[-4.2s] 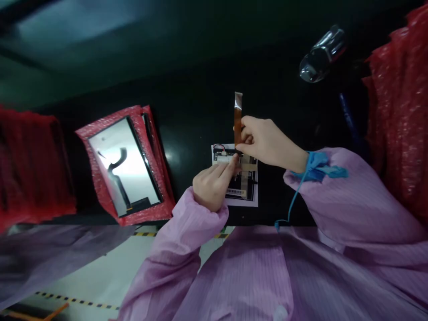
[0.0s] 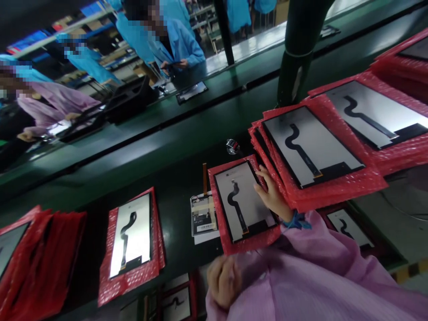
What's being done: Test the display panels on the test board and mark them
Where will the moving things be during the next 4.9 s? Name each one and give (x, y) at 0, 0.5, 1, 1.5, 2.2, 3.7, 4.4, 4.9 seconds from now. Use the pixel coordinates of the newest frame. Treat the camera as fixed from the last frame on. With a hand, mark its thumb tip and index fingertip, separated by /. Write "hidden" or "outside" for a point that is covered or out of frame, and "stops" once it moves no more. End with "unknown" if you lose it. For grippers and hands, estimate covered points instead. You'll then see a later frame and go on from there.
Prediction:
display panel with black flex cable: (243, 200) (242, 196) (237, 195) (237, 195) (235, 193) hidden hidden hidden
red bubble-wrap sleeve: (245, 205) (244, 202) (237, 200) (237, 200) (237, 200) hidden hidden hidden
display panel with black flex cable: (310, 145) (310, 145) (310, 145) (310, 145) (310, 145) (310, 145) (302, 172) (225, 207)
red bubble-wrap sleeve: (314, 152) (314, 152) (314, 152) (314, 152) (314, 152) (314, 152) (312, 180) (230, 213)
left hand: (233, 263)/(229, 256) (245, 235)/(237, 219) (205, 230)/(185, 218) (204, 230)/(186, 219) (229, 223)/(224, 208) unknown
right hand: (255, 183)/(255, 173) (257, 205)/(253, 183) (257, 230)/(253, 202) (252, 233)/(248, 199) (240, 159)/(242, 157) (245, 217)/(233, 213) (304, 232)/(294, 234) (263, 219)/(256, 202)

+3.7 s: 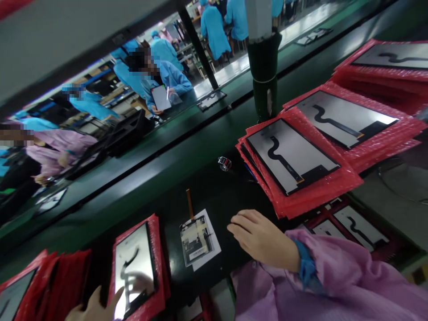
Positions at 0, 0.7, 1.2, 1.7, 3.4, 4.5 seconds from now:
display panel with black flex cable: (290, 155) (288, 179) (223, 223) (237, 215) (235, 210) (235, 210)
red bubble-wrap sleeve: (294, 161) (297, 185) (229, 229) (239, 219) (236, 212) (236, 212)
blue marker pen: hidden hidden hidden hidden (276, 229) (340, 175)
right hand: (239, 232)/(228, 229) (290, 238)/(283, 242) (257, 231)/(249, 214) (258, 222)/(256, 213) (244, 223)/(246, 228) (306, 172)/(313, 184)

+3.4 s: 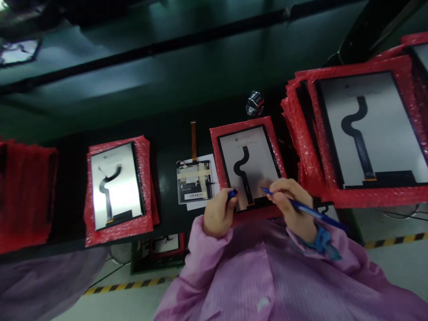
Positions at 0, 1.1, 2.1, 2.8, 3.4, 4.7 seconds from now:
blue marker pen: (304, 209) outside (373, 224) (288, 208) (284, 138) (284, 138)
blue pen cap: (232, 193) (233, 189) (258, 217) hidden hidden hidden
orange ribbon cable: (194, 141) (194, 141) (194, 141) (194, 141) (193, 132) (202, 144)
left hand: (232, 197)/(232, 200) (237, 189)/(238, 181) (260, 221)/(266, 211) (263, 237)/(257, 208) (196, 145)/(192, 143) (200, 141)/(202, 148)
right hand: (273, 192)/(269, 197) outside (326, 215)/(331, 230) (250, 216)/(234, 212) (249, 152)/(253, 129) (225, 158)/(227, 172)

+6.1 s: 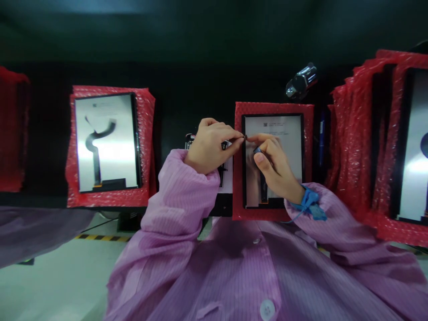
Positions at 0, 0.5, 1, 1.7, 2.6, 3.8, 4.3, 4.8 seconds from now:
orange ribbon cable: (239, 138) (240, 144) (241, 151) stops
left hand: (242, 138)/(243, 142) (239, 140)/(239, 147) (240, 150)/(238, 157) stops
right hand: (256, 154)/(261, 162) (251, 165)/(251, 175) (249, 160)/(246, 160) (247, 163)/(244, 161) (248, 157)/(247, 164) (250, 156)/(248, 163) stops

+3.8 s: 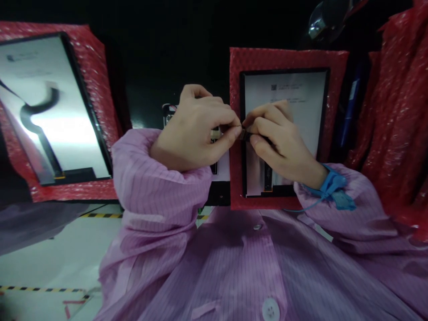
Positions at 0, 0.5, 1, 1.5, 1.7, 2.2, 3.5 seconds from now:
left hand: (239, 128)/(235, 138) (240, 129)/(235, 139) (242, 128)/(236, 138) (240, 129)/(235, 140) (242, 128)/(236, 139) (242, 131)/(237, 141) (243, 139)/(238, 143)

